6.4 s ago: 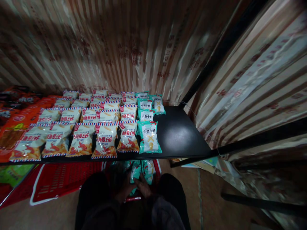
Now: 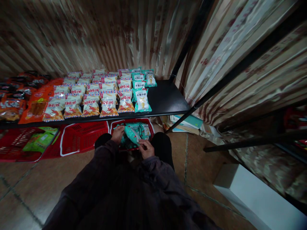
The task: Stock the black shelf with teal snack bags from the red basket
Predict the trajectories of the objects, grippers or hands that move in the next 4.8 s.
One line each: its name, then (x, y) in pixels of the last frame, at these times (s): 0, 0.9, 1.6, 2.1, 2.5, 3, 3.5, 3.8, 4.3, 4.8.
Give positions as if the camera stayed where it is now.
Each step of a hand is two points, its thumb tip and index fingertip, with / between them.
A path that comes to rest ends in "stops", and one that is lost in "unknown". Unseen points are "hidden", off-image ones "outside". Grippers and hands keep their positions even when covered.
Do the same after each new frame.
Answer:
teal snack bag: (133, 135) (132, 137) (133, 132) (136, 124) (136, 121) (135, 120) (133, 112) (133, 109) (136, 109) (138, 108)
left hand: (126, 127)/(124, 128) (132, 131)/(131, 128) (130, 129)/(133, 125) (131, 134)/(130, 134) (133, 132)/(131, 135) (132, 132)/(131, 129) (133, 124)/(131, 121) (133, 122)/(131, 120) (137, 123)/(134, 123) (139, 126)/(140, 126)
right hand: (139, 145)/(138, 144) (142, 139)/(141, 136) (143, 121)/(143, 123) (148, 110)/(148, 114) (147, 106)/(147, 109) (147, 103)/(147, 106) (144, 107)/(146, 103) (143, 112)/(143, 109) (143, 114)/(145, 106) (147, 115)/(146, 108)

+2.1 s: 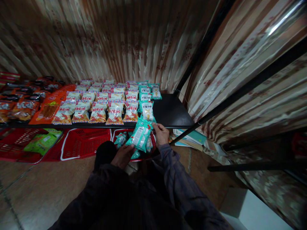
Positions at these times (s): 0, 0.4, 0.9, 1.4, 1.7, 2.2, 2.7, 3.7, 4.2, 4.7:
teal snack bag: (141, 135) (141, 133) (141, 131) (139, 124) (139, 121) (142, 121) (144, 120) (156, 120) (172, 118) (173, 98)
left hand: (135, 145)/(133, 145) (138, 143)/(135, 145) (137, 143)/(135, 140) (139, 136)/(136, 132) (139, 133)/(136, 131) (143, 135)/(139, 134) (144, 138)/(145, 138) (150, 131)/(146, 129) (169, 128)/(162, 126) (168, 111)/(165, 105)
right hand: (153, 123)/(152, 126) (153, 119)/(152, 122) (153, 116)/(152, 118) (150, 120)/(152, 116) (149, 125)/(149, 121) (149, 127)/(151, 119) (153, 128)/(152, 121) (163, 127)/(157, 124) (178, 124)/(173, 123) (177, 102)/(174, 103)

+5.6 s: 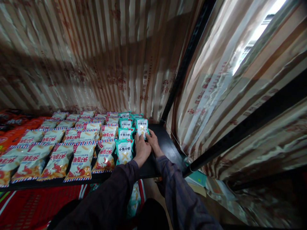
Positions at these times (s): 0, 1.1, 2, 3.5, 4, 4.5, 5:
teal snack bag: hidden hidden hidden hidden hidden (106, 202) (109, 224)
left hand: (145, 143)/(142, 135) (143, 142)/(141, 135) (143, 143)/(141, 134) (96, 219)/(99, 207) unknown

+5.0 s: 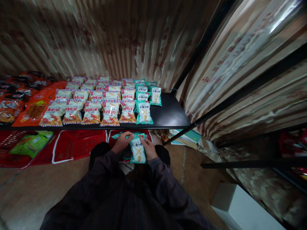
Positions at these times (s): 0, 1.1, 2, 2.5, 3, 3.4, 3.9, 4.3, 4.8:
teal snack bag: (138, 149) (144, 147) (138, 140) (132, 127) (136, 129) (138, 128) (140, 133) (136, 134) (138, 145)
left hand: (133, 135)/(134, 137) (143, 152)/(142, 144) (136, 141)/(136, 138) (134, 130)/(131, 129) (136, 128)/(135, 127) (135, 127)/(135, 126) (134, 131)/(133, 123) (134, 129)/(134, 128) (132, 135)/(142, 135)
right hand: (141, 138)/(140, 139) (147, 130)/(146, 132) (153, 129)/(150, 127) (141, 140)/(142, 135) (142, 142)/(144, 135) (146, 141)/(146, 133) (148, 149)/(145, 138) (142, 155)/(136, 145) (152, 130)/(147, 129)

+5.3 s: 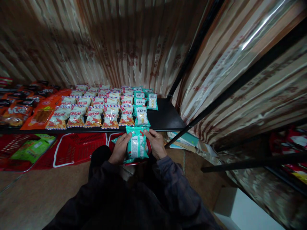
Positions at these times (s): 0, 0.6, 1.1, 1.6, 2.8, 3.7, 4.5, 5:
teal snack bag: (137, 144) (131, 137) (130, 137) (138, 135) (141, 131) (157, 126) (165, 121) (162, 119)
left hand: (134, 133)/(135, 135) (127, 128)/(128, 130) (121, 128)/(124, 129) (128, 129)/(132, 129) (139, 138)/(138, 136) (155, 137)/(152, 134) (167, 132)/(162, 130) (165, 130)/(155, 121)
right hand: (144, 131)/(144, 134) (140, 138)/(138, 133) (137, 144)/(137, 138) (145, 143)/(145, 137) (150, 139)/(148, 134) (165, 132)/(161, 127) (174, 125)/(168, 121) (170, 123)/(171, 119)

